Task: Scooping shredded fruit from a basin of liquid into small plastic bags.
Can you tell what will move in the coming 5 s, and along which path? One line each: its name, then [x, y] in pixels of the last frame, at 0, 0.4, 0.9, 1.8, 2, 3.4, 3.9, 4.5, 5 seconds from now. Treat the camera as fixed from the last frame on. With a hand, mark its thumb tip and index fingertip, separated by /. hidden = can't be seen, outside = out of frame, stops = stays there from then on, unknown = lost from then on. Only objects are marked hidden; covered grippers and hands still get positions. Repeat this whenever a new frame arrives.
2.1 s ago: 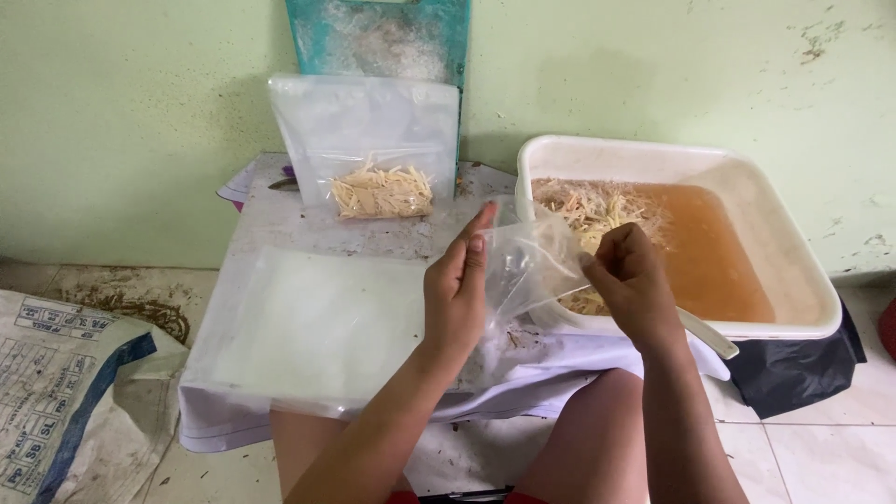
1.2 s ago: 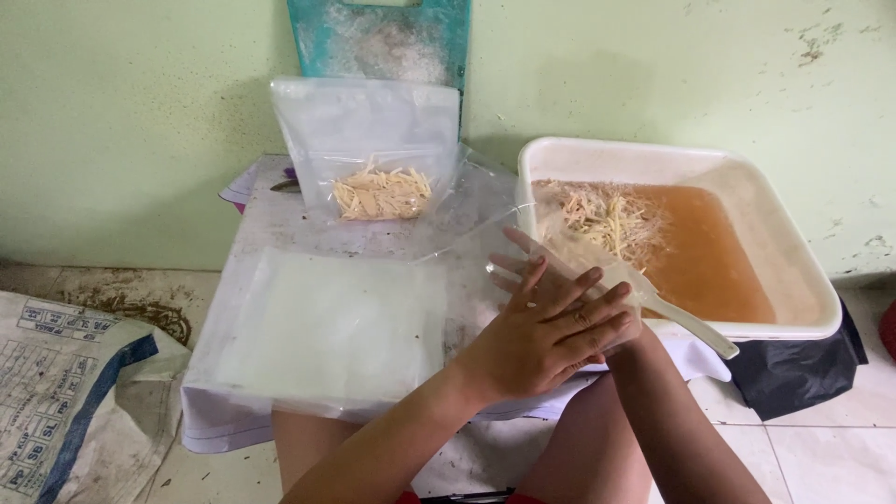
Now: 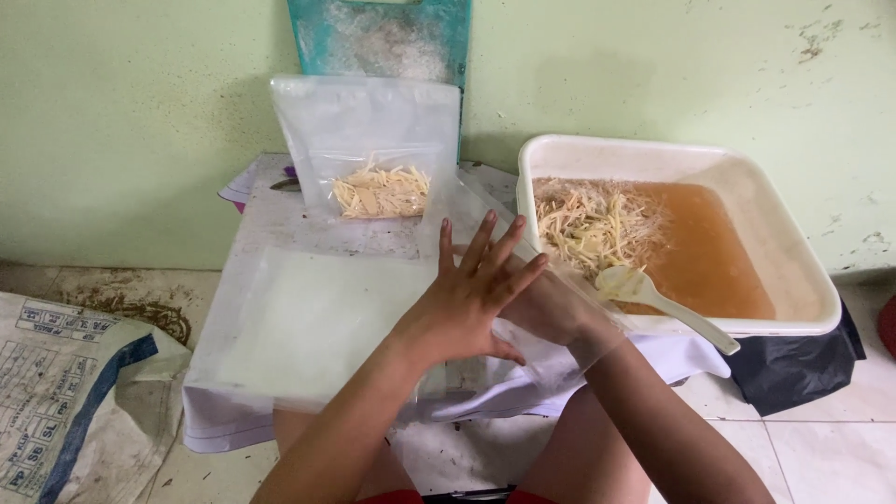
clear plastic bag: [515, 280] [509, 279] [516, 290] [522, 299] [529, 301] [498, 288] [503, 290] [559, 288] [565, 280]
white plastic spoon: [662, 304] [662, 304] hidden hidden hidden [625, 286] [661, 298] [655, 289] [661, 292]
left hand: [525, 364]/[544, 255] [515, 328]/[523, 246] [522, 280]/[496, 189] [542, 290]/[541, 246] [553, 294]/[552, 251] [503, 228]/[492, 238] [525, 229]/[522, 213] [571, 233]/[568, 224] [573, 234]/[575, 227]
right hand: [490, 293]/[477, 247] [506, 295]/[484, 284] [571, 263]/[531, 200] [588, 214]/[546, 219] [604, 223]/[573, 222] [582, 286]/[560, 272] [597, 282]/[592, 265] [652, 294]/[618, 285] [648, 312]/[658, 288]

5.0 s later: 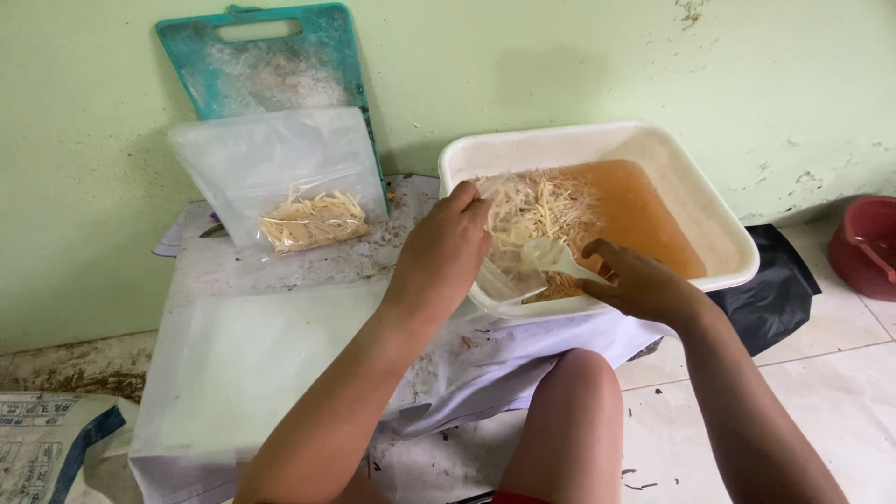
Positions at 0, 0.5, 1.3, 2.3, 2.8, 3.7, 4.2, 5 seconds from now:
clear plastic bag: [483, 273] [476, 274] [422, 296] [424, 288] [450, 278] [485, 272] [490, 268] [477, 270]
white plastic spoon: [573, 266] [607, 200] [440, 270] [446, 243] [651, 189] [685, 241] [624, 224] [600, 207]
left hand: [481, 228]/[483, 220] [476, 235]/[482, 212] [417, 218]/[430, 198] [404, 216]/[419, 197] [451, 230]/[458, 207] [473, 240]/[477, 209] [468, 230]/[478, 215] [457, 229]/[466, 209]
right hand: [580, 286]/[588, 260] [656, 227]/[654, 210] [457, 266]/[463, 268] [470, 238]/[470, 238] [689, 201]/[692, 191] [717, 243]/[710, 249] [642, 232]/[640, 221] [620, 228]/[617, 208]

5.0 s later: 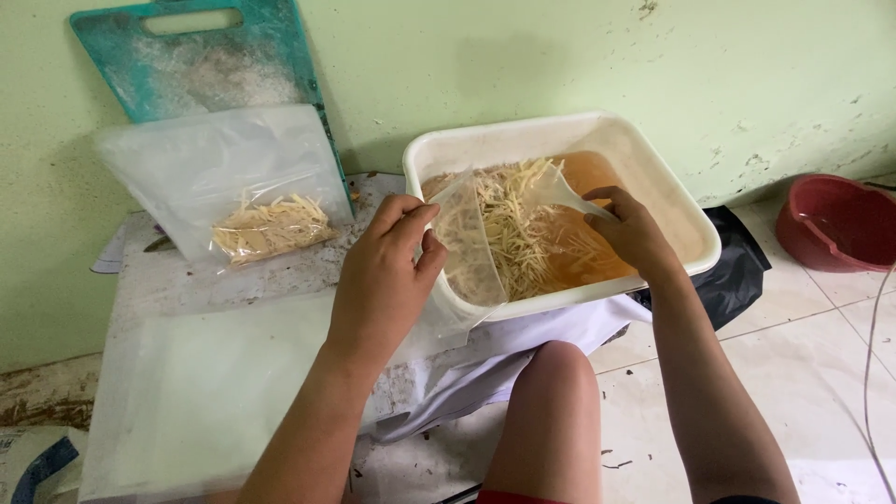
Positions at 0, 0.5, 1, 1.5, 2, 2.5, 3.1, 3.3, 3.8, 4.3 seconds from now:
clear plastic bag: [451, 277] [446, 276] [438, 275] [431, 273] [426, 280] [410, 293] [389, 289] [391, 287] [408, 285] [419, 286]
white plastic spoon: [571, 199] [547, 219] [543, 220] [563, 195] [557, 158] [443, 249] [405, 251] [408, 236] [505, 209] [522, 227]
left hand: [427, 234]/[436, 212] [423, 234]/[431, 212] [417, 234]/[424, 210] [408, 223]/[414, 200] [409, 223]/[407, 194] [401, 224]/[401, 194] [367, 211]/[377, 192] [366, 212]/[375, 191] [403, 218]/[398, 191] [427, 212]/[417, 190]
right hand: [592, 220]/[588, 199] [576, 237]/[559, 216] [574, 236]/[556, 217] [587, 219]/[586, 201] [607, 180]/[606, 156] [478, 256]/[472, 246] [434, 245]/[429, 236] [450, 230]/[451, 219] [551, 207]/[583, 193] [591, 227]/[604, 217]

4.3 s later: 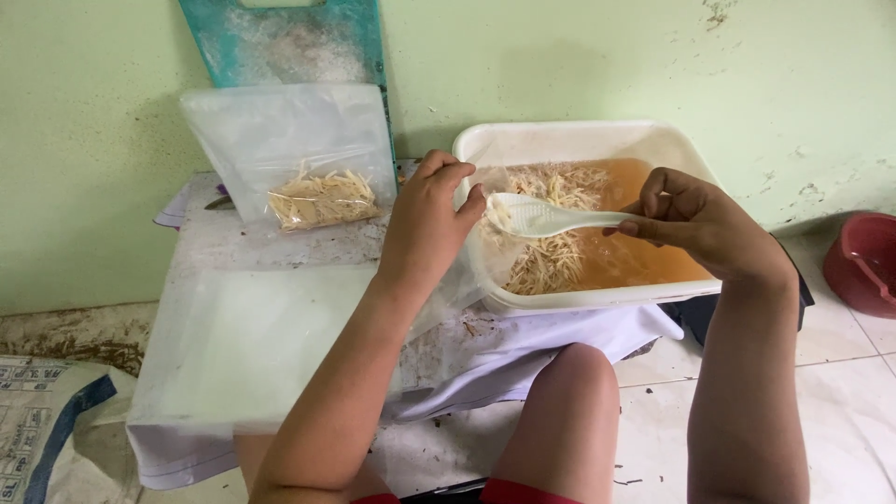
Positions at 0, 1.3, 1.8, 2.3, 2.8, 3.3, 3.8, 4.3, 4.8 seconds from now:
clear plastic bag: [462, 263] [478, 254] stops
white plastic spoon: [567, 220] [707, 251] [645, 228] [667, 206] [667, 228] [632, 201] [637, 186] [601, 218] [691, 226]
right hand: [636, 227]/[651, 218] [729, 249]/[735, 245] [676, 242]/[682, 233] [693, 223]/[704, 215] [688, 235]/[692, 224] [649, 217]/[656, 208] [662, 217]/[674, 202] [624, 237]/[631, 224] [723, 237]/[728, 225]

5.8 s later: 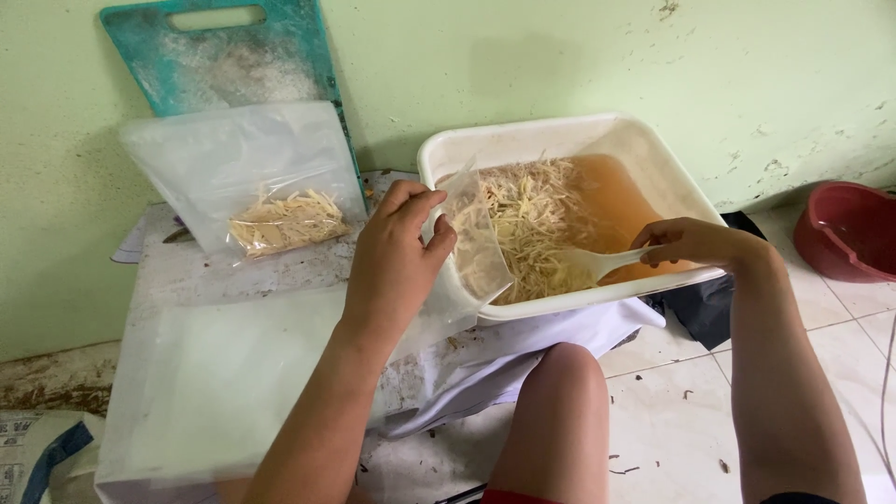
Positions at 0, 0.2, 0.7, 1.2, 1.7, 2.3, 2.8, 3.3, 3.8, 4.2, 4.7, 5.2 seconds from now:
clear plastic bag: [456, 270] [457, 270] [459, 268] [460, 268] [464, 271] [462, 271] [458, 271] [447, 268] [439, 263] stops
white plastic spoon: [613, 260] [610, 250] [612, 228] [678, 229] [607, 238] [591, 215] [571, 223] [555, 233] [556, 233] [566, 229] [578, 198] [541, 194]
left hand: [444, 224]/[440, 197] [444, 225]/[441, 196] [447, 227]/[442, 194] [449, 226]/[445, 195] [450, 224]/[450, 199] [448, 224]/[448, 201] [444, 223]/[441, 199] [434, 224]/[435, 197] [423, 222]/[428, 195] [430, 226]/[432, 196] [432, 218]/[436, 192] [429, 210]/[428, 189]
right hand: [651, 258]/[637, 255] [656, 250]/[644, 244] [656, 233]/[649, 228] [714, 227]/[710, 232] [643, 241]/[638, 234] [636, 225]/[622, 214] [613, 229]/[603, 228] [595, 239]/[587, 245] [588, 247]/[586, 233] [593, 246]/[589, 229] [613, 221]/[607, 202] [587, 218]/[582, 200]

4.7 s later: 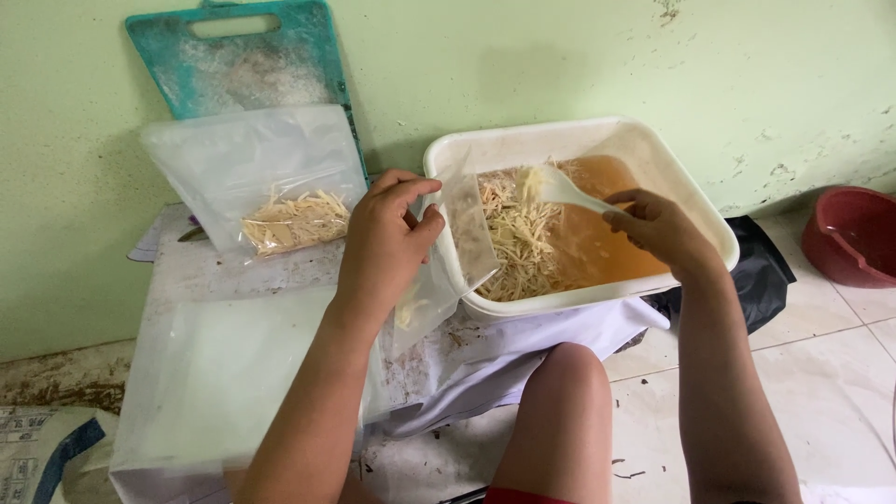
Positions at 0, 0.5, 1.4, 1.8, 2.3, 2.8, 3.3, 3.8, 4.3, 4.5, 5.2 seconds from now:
clear plastic bag: [441, 259] [441, 261] [425, 272] [429, 271] [444, 270] [453, 269] [460, 266] stops
white plastic spoon: [580, 197] [541, 190] [436, 231] [452, 220] [648, 168] [674, 245] [608, 209] [627, 175] [611, 163] [566, 188] [534, 233]
left hand: [435, 215]/[439, 189] [432, 206]/[431, 186] [407, 200]/[416, 184] [411, 205]/[422, 184] [441, 219]/[445, 196] stops
right hand: [614, 220]/[608, 202] [586, 213]/[581, 197] [456, 227]/[457, 220] [462, 209]/[479, 210] [690, 176]/[694, 163] [693, 234]/[703, 237] [631, 208]/[636, 203] [648, 184]/[658, 177] [638, 194]/[643, 185] [603, 214]/[607, 206] [561, 243]/[564, 236]

